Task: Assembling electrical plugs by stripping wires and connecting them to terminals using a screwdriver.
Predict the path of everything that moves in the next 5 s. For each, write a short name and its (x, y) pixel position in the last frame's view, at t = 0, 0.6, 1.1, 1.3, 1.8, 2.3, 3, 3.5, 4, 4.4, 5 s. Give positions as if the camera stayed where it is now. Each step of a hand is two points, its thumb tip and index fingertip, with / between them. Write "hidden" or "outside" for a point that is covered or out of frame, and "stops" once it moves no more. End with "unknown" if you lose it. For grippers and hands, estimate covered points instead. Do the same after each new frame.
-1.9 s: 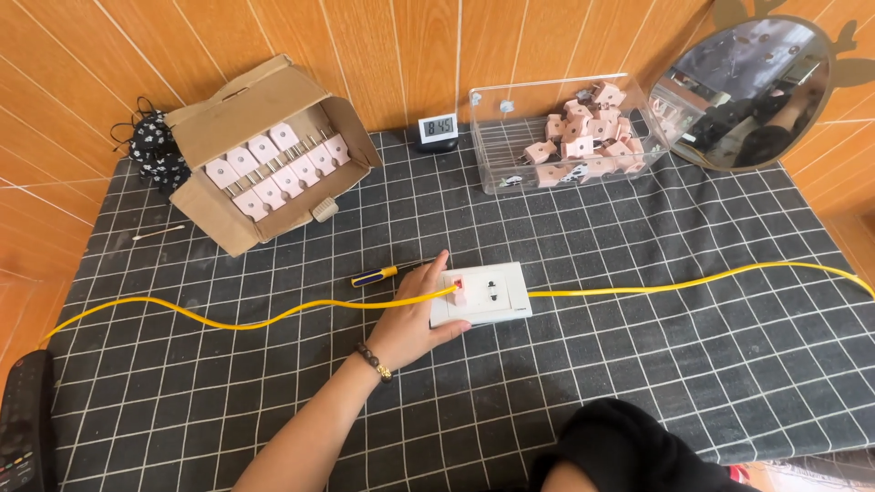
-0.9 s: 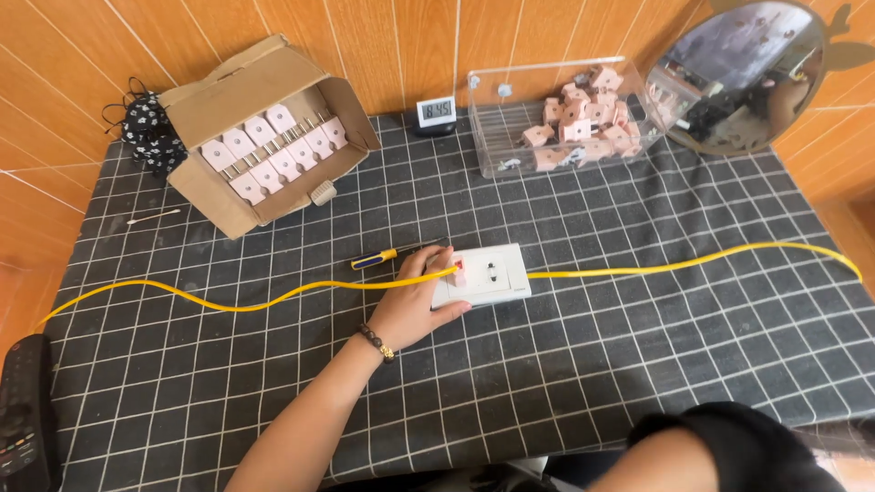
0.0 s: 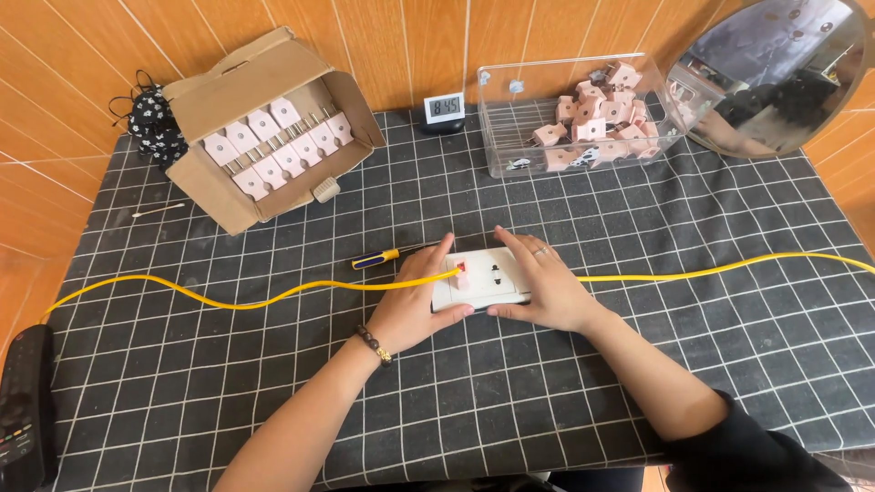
right hand: (491, 317)/(498, 230) (490, 317)/(501, 227) (490, 316)/(490, 242) (490, 315)/(491, 237) (492, 316)/(497, 228) (489, 314)/(482, 252) (489, 314)/(483, 248) (490, 315)/(490, 240) (490, 316)/(492, 232) (490, 316)/(492, 234) (489, 314)/(487, 240)

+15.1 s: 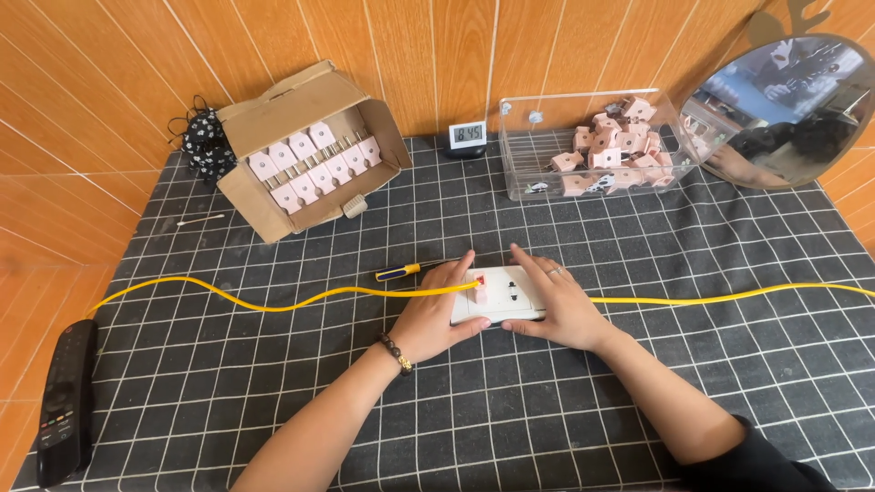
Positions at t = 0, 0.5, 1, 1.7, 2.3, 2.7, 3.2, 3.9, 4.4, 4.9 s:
pink plug with yellow cable: (479, 287) (479, 287) (479, 287) (478, 282) (525, 274) (543, 275) (524, 280) stops
right hand: (506, 331)/(511, 251) (505, 330)/(513, 247) (505, 331)/(509, 255) (475, 298)/(475, 269) (510, 288)/(511, 265) (527, 290)/(524, 268) (511, 293)/(510, 269) (506, 325)/(518, 253) (508, 324)/(517, 261) (509, 324)/(526, 248)

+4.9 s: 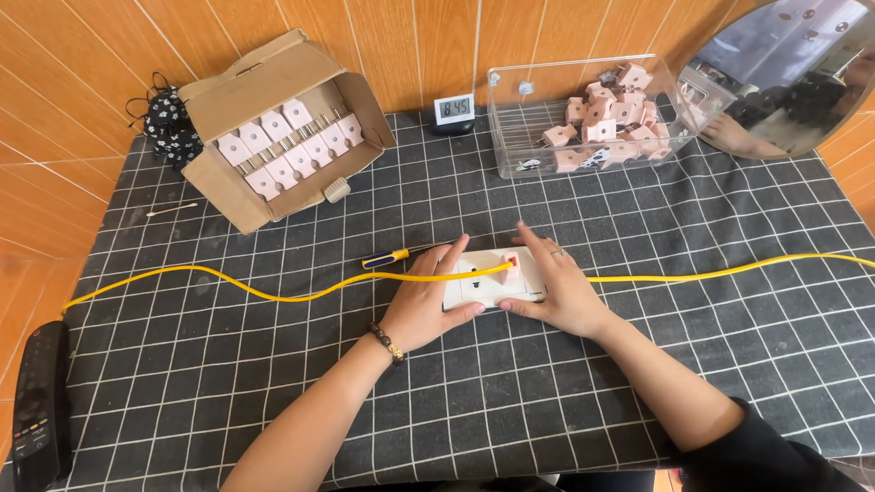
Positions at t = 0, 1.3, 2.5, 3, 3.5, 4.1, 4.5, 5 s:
right hand: (501, 309)/(517, 229) (499, 311)/(507, 235) (501, 310)/(504, 242) (503, 311)/(514, 230) (502, 309)/(518, 225) (501, 309)/(507, 241) (501, 309)/(510, 233) (501, 310)/(510, 232)

